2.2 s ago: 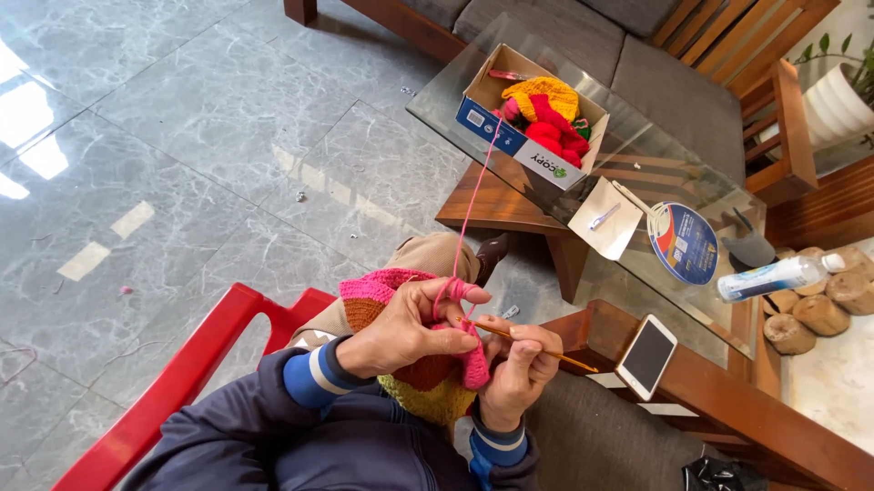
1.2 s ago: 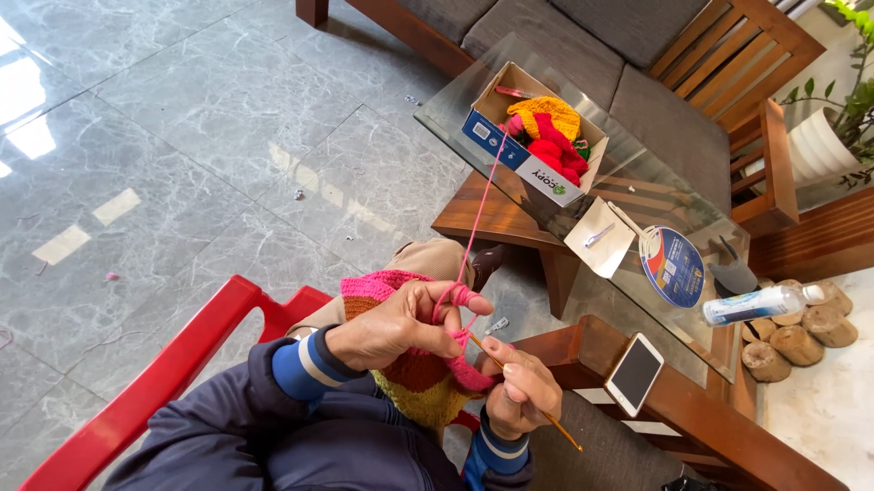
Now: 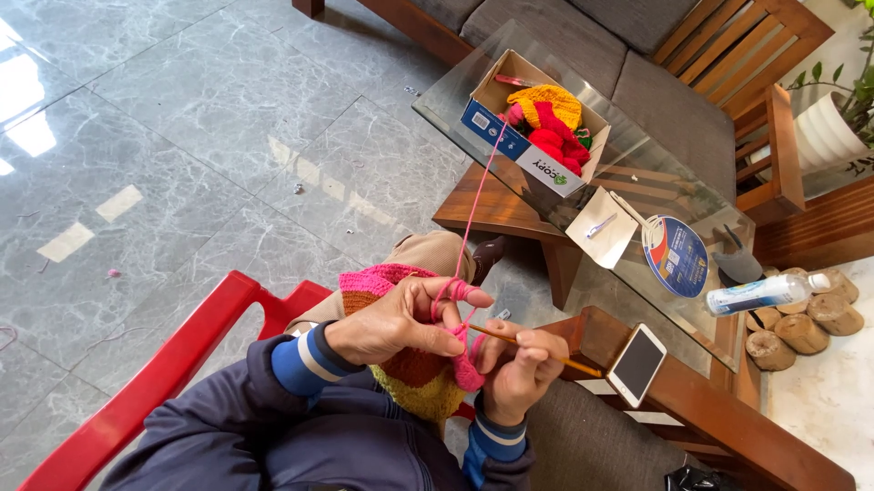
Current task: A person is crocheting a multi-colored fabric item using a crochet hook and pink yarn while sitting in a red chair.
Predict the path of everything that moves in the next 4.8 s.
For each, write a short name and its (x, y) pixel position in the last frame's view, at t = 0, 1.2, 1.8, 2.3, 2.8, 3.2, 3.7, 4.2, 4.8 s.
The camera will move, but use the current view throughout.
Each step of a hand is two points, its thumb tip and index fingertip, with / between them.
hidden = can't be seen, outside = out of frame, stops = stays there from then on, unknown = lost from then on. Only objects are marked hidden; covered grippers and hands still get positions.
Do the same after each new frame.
gold crochet hook: (535, 351) (542, 282) (611, 307) (495, 300) (479, 346) (505, 331) (495, 328) (463, 340) (462, 342)
pink, brown and yellow crocheted fabric: (417, 357) (440, 343) (499, 280) (445, 276) (430, 282) (432, 293) (442, 287) (426, 279) (426, 282)
left hand: (461, 344)/(488, 304) (465, 291)/(456, 293) (529, 298)/(501, 265) (429, 282)/(414, 276) (402, 317)/(378, 321) (420, 337)/(415, 329) (414, 323)/(447, 292) (441, 343)/(459, 278) (436, 331)/(448, 280)
right hand: (537, 351)/(524, 342) (542, 268)/(526, 281) (645, 319)/(666, 311) (495, 290)/(482, 296) (484, 331)/(463, 341) (509, 325)/(493, 325) (500, 322)/(483, 321) (451, 320)/(456, 308) (457, 319)/(459, 306)

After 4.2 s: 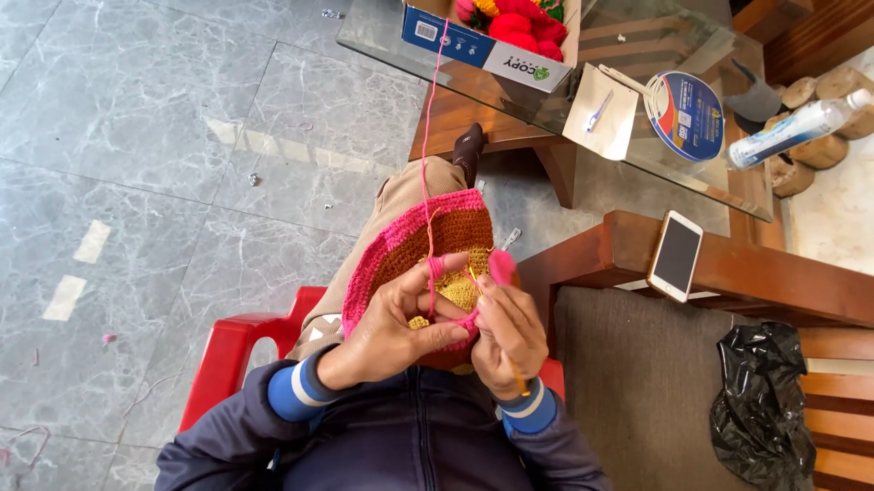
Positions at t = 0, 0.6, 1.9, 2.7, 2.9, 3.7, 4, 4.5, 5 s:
gold crochet hook: (498, 331) (497, 332) (525, 287) (479, 348) (473, 341) (544, 333) (489, 328) (537, 346) (504, 306)
left hand: (473, 338)/(468, 253) (462, 322)/(455, 257) (453, 326)/(464, 276) (456, 308)/(455, 282) (451, 303)/(444, 272) (454, 316)/(451, 248) (466, 321)/(458, 243) (448, 311)/(455, 266) (462, 328)/(468, 281)
right hand: (476, 312)/(477, 296) (482, 306)/(480, 291) (535, 278)/(519, 283) (469, 329)/(465, 319) (464, 319)/(459, 315) (526, 328)/(509, 316) (471, 314)/(471, 303) (520, 342)/(509, 317) (507, 300)/(488, 299)

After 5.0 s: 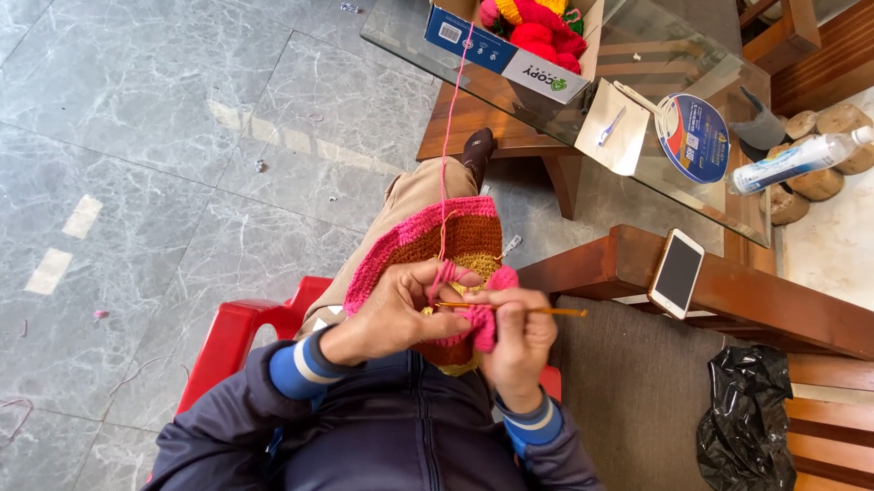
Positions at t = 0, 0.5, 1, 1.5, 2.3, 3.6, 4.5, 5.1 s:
gold crochet hook: (513, 308) (533, 246) (522, 284) (498, 312) (538, 329) (533, 326) (534, 287) (522, 284)
left hand: (471, 327)/(480, 281) (369, 225)/(372, 203) (464, 331)/(450, 203) (464, 313)/(457, 217) (451, 328)/(479, 254) (447, 322)/(474, 257) (430, 251)/(405, 265) (432, 320)/(436, 196)
right hand: (519, 302)/(498, 300) (526, 246)/(499, 249) (534, 281)/(513, 277) (490, 310)/(482, 297) (530, 328)/(518, 316) (530, 326)/(517, 314) (542, 275)/(525, 285) (532, 274)/(516, 281)

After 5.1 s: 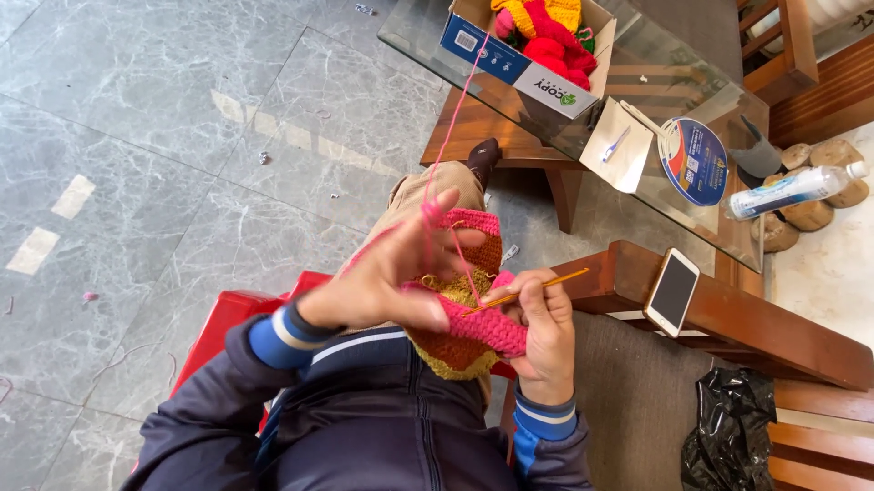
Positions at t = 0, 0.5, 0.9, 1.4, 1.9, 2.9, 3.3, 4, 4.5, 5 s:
gold crochet hook: (526, 292) (528, 321) (541, 300) (510, 314) (540, 300) (527, 318) (481, 328) (547, 333) (548, 318) (534, 339)
pink, brown and yellow crocheted fabric: (448, 295) (440, 283) (444, 285) (439, 280) (441, 284) (435, 283) (431, 280) (434, 287) (437, 287) (450, 296)
left hand: (439, 322)/(449, 200) (469, 325)/(454, 206) (460, 331)/(465, 211) (463, 317)/(453, 210) (457, 316)/(465, 222) (463, 309)/(470, 246) (470, 314)/(464, 227) (461, 319)/(480, 269) (461, 316)/(475, 274) (442, 269)/(440, 255)
right hand: (536, 283)/(519, 289) (521, 310)/(515, 296) (559, 292)/(532, 297) (495, 299)/(490, 286) (559, 293)/(532, 295) (526, 316)/(508, 302) (464, 314)/(470, 304) (546, 325)/(538, 322) (552, 317)/(538, 313) (550, 333)/(530, 332)

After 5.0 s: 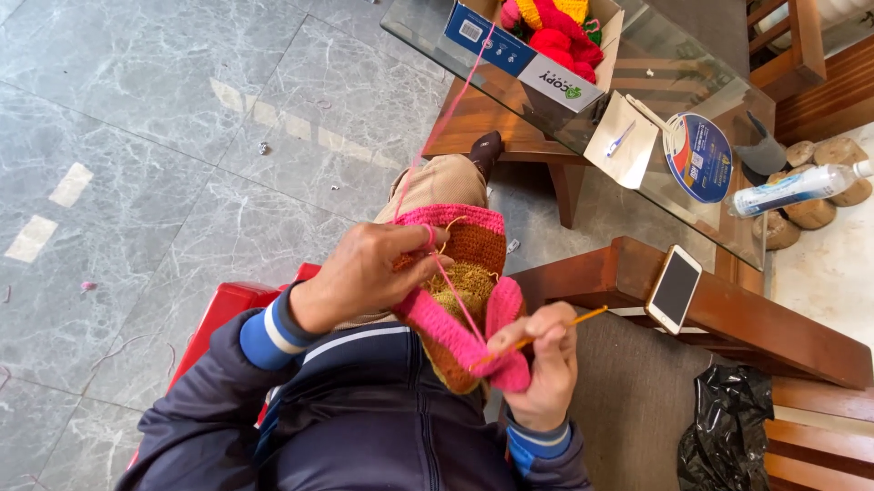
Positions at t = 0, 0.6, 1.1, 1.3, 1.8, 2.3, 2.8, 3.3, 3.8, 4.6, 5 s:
gold crochet hook: (538, 337) (505, 331) (511, 330) (508, 329) (521, 325) (547, 330) (543, 321) (486, 252) (500, 262) (524, 279) (500, 301)
pink, brown and yellow crocheted fabric: (453, 292) (437, 281) (435, 282) (436, 281) (436, 281) (432, 285) (430, 283) (438, 282) (536, 73) (404, 260) (394, 260)
left hand: (445, 264)/(444, 250) (470, 313)/(433, 207) (465, 327)/(450, 196) (471, 326)/(453, 204) (462, 306)/(462, 212) (445, 290)/(473, 241) (447, 303)/(479, 239) (447, 257)/(441, 262) unknown
right hand: (555, 331)/(534, 330) (494, 319)/(488, 309) (501, 333)/(496, 308) (490, 323)/(486, 300) (512, 327)/(500, 302) (550, 331)/(537, 313) (548, 322)/(531, 311) (458, 309)/(480, 281) (741, 21)/(715, 24) (500, 275)/(488, 270) (482, 282)/(477, 269)

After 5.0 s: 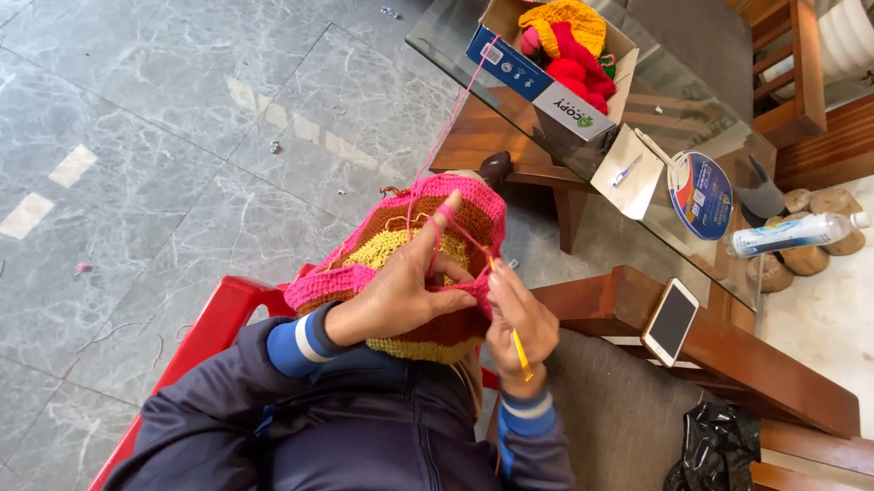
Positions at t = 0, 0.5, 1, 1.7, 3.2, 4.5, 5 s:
gold crochet hook: (508, 315) (538, 324) (538, 329) (547, 307) (549, 342) (542, 349) (531, 314)
pink, brown and yellow crocheted fabric: (407, 266) (412, 271) (426, 278) (419, 273) stops
left hand: (476, 304)/(460, 194) (460, 276)/(433, 180) (430, 253)/(444, 239) (477, 333)/(474, 212) (471, 311)/(482, 242) (465, 307)/(477, 272) (470, 305)/(478, 289)
right hand: (492, 296)/(488, 282) (529, 317)/(520, 303) (511, 313)/(505, 299) (552, 302)/(537, 294) (536, 335)/(531, 329) (537, 350)/(537, 334) (539, 313)/(529, 309)

